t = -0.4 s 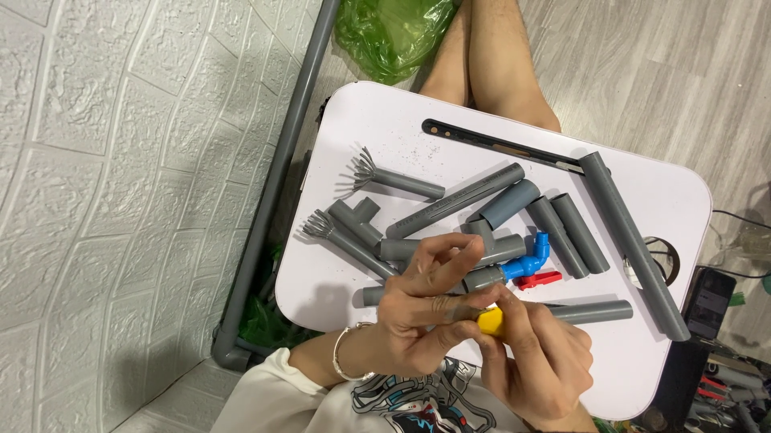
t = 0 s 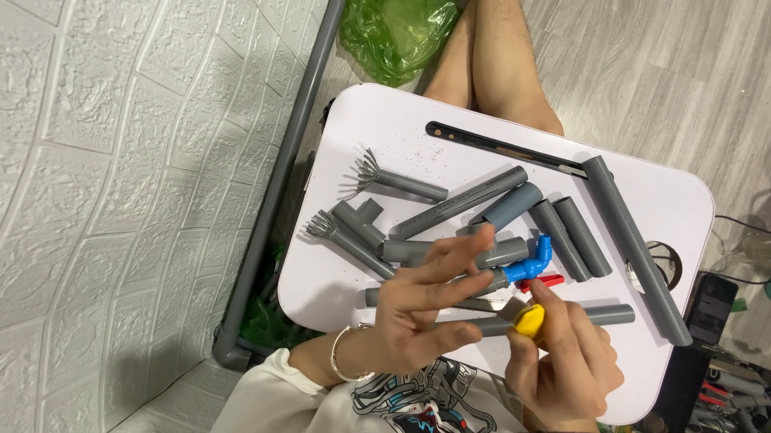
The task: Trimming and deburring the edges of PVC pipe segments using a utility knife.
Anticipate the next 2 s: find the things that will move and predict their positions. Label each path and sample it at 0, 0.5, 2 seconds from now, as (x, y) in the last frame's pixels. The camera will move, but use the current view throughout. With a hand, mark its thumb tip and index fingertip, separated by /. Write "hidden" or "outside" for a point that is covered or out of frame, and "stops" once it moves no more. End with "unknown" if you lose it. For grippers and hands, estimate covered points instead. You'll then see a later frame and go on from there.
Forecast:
yellow utility knife: (525, 318) (491, 320) (493, 316)
left hand: (478, 338)/(491, 286) (480, 336)/(507, 298) (481, 338)/(503, 292)
right hand: (514, 317)/(540, 283) (481, 321)/(500, 296) (490, 318)/(507, 289)

